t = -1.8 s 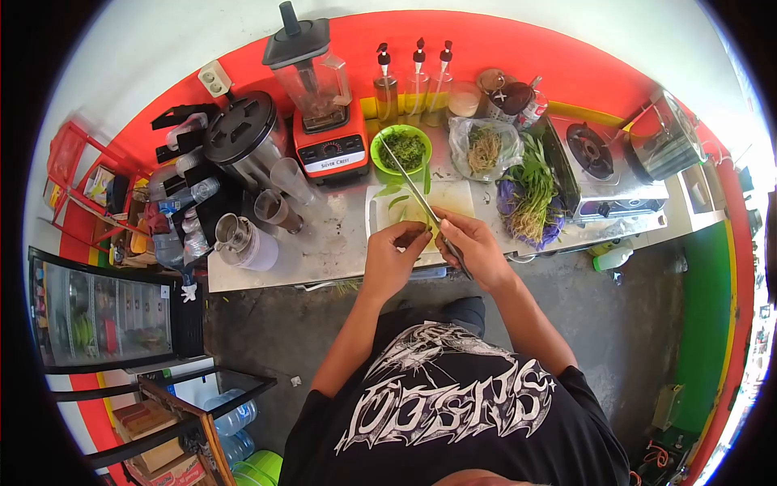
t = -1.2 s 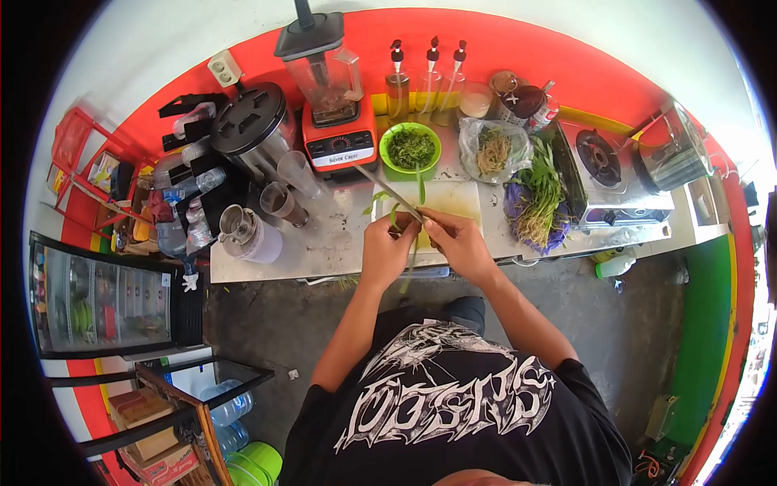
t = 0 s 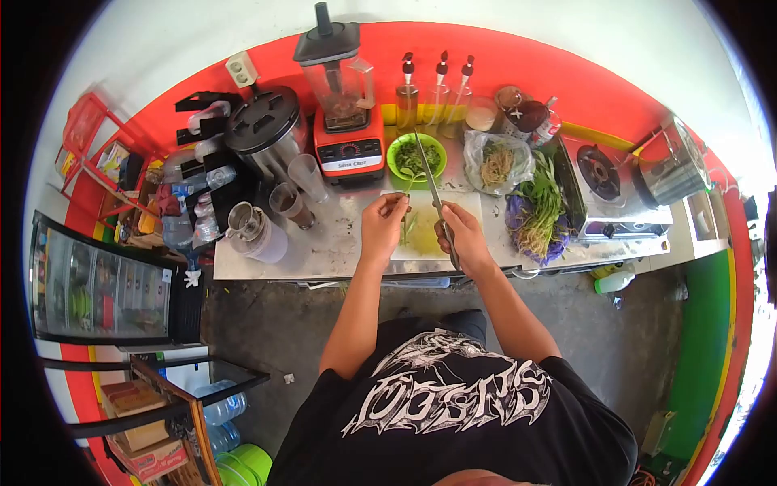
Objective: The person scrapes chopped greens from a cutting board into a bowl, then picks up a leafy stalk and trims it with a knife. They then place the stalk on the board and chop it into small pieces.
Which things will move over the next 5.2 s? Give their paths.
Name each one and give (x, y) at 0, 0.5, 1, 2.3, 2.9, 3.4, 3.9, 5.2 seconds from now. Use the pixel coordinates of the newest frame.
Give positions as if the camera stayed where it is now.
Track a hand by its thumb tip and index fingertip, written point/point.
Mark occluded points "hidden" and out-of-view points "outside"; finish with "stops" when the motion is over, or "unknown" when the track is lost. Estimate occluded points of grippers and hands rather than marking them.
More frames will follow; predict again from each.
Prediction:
kitchen knife: (436, 198) (448, 197) (419, 184) (420, 204) (402, 215) (389, 211) (424, 218) (437, 235)
leafy green stalk: (406, 207) (438, 227) (412, 238) (408, 227) (406, 237) (392, 231) (408, 244) (426, 217)
left hand: (405, 197)/(407, 196) (436, 219)/(436, 218) (409, 223)/(410, 222) (403, 213)/(407, 213) (400, 223)/(403, 223) (372, 237)/(374, 238) (394, 229)/(395, 228) (426, 219)/(430, 218)
right hand: (445, 205)/(435, 204) (455, 205)/(441, 200) (437, 206)/(434, 190) (431, 205)/(415, 216) (414, 217)/(406, 220) (399, 220)/(400, 226) (426, 246)/(431, 229) (450, 240)/(448, 230)

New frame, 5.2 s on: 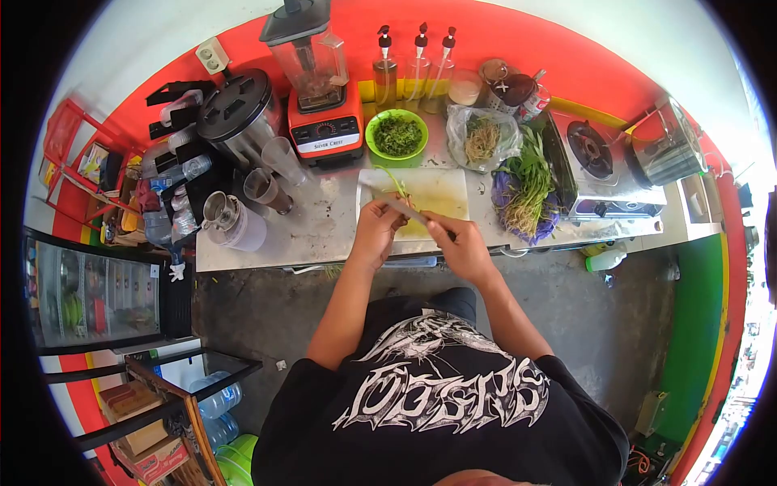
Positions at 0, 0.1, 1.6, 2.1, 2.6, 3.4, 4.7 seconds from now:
kitchen knife: (415, 216) (396, 220) (387, 211) (391, 195) (403, 193) (402, 187) (399, 185)
leafy green stalk: (403, 197) (402, 198) (394, 189) (387, 192) (383, 188) (389, 188) (382, 185)
left hand: (404, 199)/(408, 198) (397, 193)/(402, 190) (392, 192)/(394, 188) (387, 190)/(392, 192) (389, 190)/(395, 194) (400, 189)/(407, 193) (399, 189)/(406, 195)
right hand: (430, 222)/(428, 210) (421, 229)/(419, 210) (413, 222)/(416, 199) (421, 217)/(407, 201) (426, 213)/(412, 197) (424, 211)/(411, 192) (420, 207)/(408, 186)

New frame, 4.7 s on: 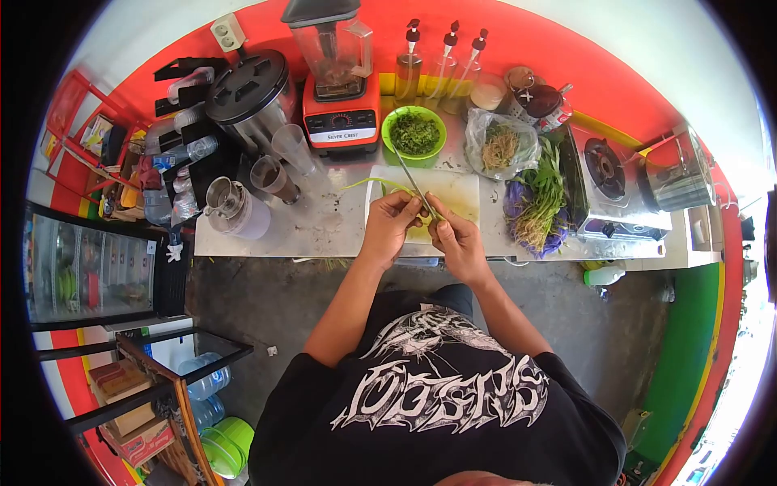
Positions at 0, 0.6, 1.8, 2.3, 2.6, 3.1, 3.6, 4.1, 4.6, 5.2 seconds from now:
leafy green stalk: (401, 190) (404, 188) (421, 215) (425, 219) (422, 219) (422, 221) (425, 225) (429, 226) (447, 225) (411, 233)
left hand: (418, 196)/(424, 202) (418, 195)/(420, 197) (415, 204)/(422, 204) (413, 205)/(419, 206) (408, 203)/(414, 200) (406, 203)/(412, 199) (404, 203)/(411, 200) (406, 203)/(414, 200) (430, 205)/(443, 212) (420, 229)/(421, 232)
right hand: (439, 218)/(428, 193) (444, 223)/(431, 198) (438, 227)/(426, 202) (435, 230)/(424, 203) (433, 230)/(422, 203) (431, 234)/(421, 205) (428, 232)/(420, 204) (426, 227)/(420, 202) (456, 221)/(450, 191) (447, 221)/(443, 193)

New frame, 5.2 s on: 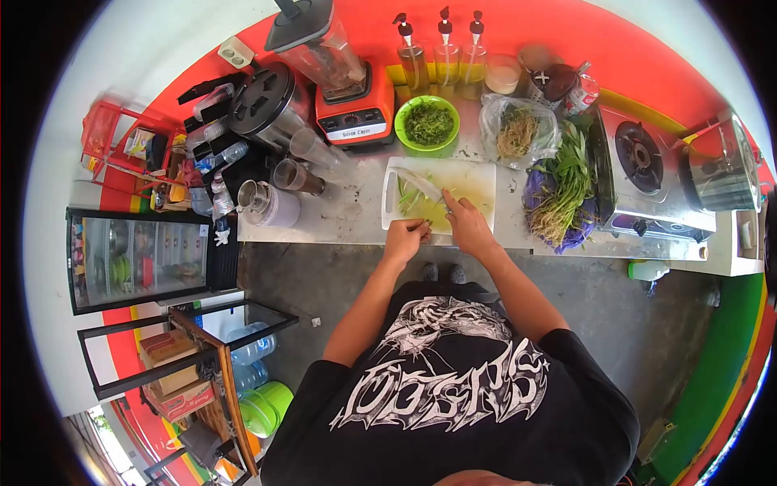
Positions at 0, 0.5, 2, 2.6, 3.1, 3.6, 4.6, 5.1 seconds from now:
kitchen knife: (430, 191) (469, 197) (471, 213) (470, 212) (463, 207) (455, 213) (465, 205) (468, 203)
leafy green stalk: (419, 225) (414, 196) (411, 199) (430, 198) (429, 202) (428, 203) (446, 208) (449, 208)
left hand: (427, 221)/(430, 224) (410, 200)/(405, 190) (401, 202)/(398, 194) (431, 194)/(429, 191) (444, 203)/(440, 206) (442, 202)/(440, 208) (450, 222)/(456, 205) (448, 223)/(456, 203)
right hand: (451, 214)/(447, 187) (481, 221)/(486, 198) (474, 244)/(485, 219) (474, 242)/(485, 220) (467, 232)/(466, 229) (457, 236)/(462, 229) (469, 227)/(475, 237) (466, 229)/(476, 235)

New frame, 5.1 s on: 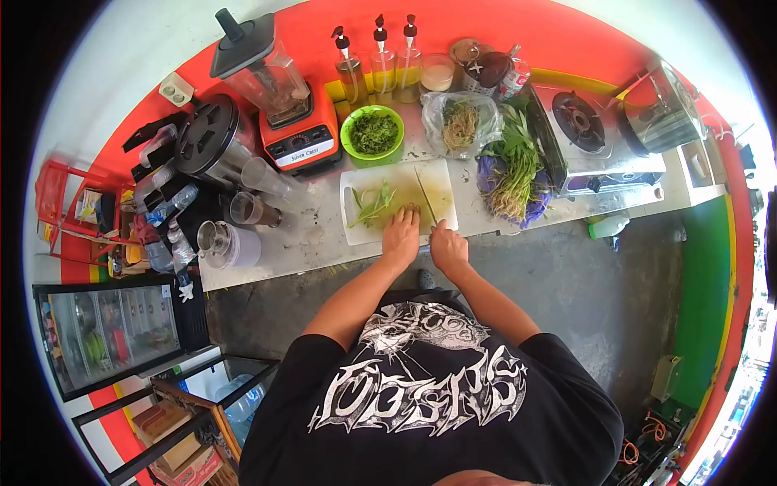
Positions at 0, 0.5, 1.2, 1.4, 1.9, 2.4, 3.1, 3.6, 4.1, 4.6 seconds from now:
left hand: (412, 224)/(415, 203) (413, 224)/(415, 204) (408, 230)/(414, 205) (407, 229)/(413, 205) (405, 234)/(412, 207) (406, 237)/(410, 208) (406, 237)/(411, 208) (406, 237)/(411, 207) (409, 213)/(409, 203) (408, 208)/(409, 204)
right hand: (432, 225)/(442, 229) (428, 224)/(437, 226) (422, 223)/(433, 224) (422, 219)/(432, 220) (419, 216)/(430, 217) (419, 225)/(429, 222) (415, 222)/(425, 222) (415, 227)/(425, 225) (423, 224)/(435, 227) (422, 230)/(433, 231)

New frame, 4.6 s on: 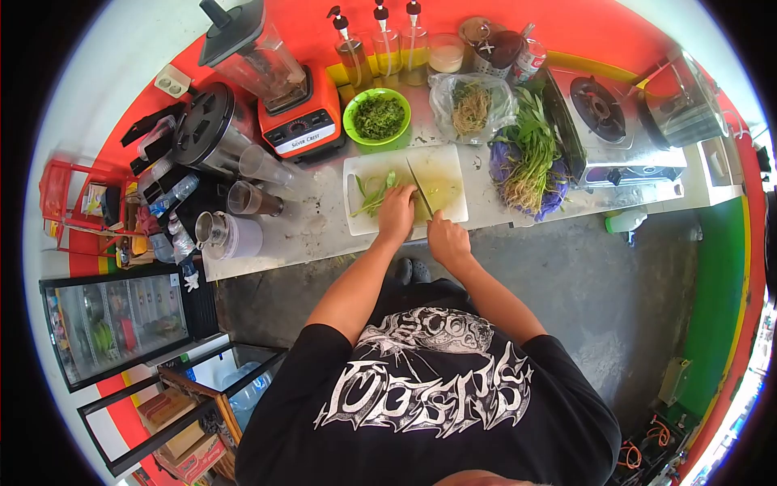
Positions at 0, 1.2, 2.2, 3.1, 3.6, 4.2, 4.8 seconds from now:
kitchen knife: (422, 196) (416, 189) (412, 186) (417, 200) (435, 192) (445, 192) (423, 194)
leafy green stalk: (414, 192) (411, 193) (385, 194) (368, 190) (377, 197) (409, 199) (420, 198)
left hand: (414, 196)/(416, 192) (413, 197)/(411, 188) (396, 205)/(393, 194) (343, 189)/(338, 187) (368, 183)/(365, 177) (414, 202)/(417, 198) (413, 203)/(420, 199)
right hand: (428, 221)/(440, 221) (423, 218)/(432, 215) (427, 212)/(431, 209) (441, 234)/(442, 206) (442, 222)/(450, 217) (448, 218)/(458, 222) (435, 223)/(440, 220)

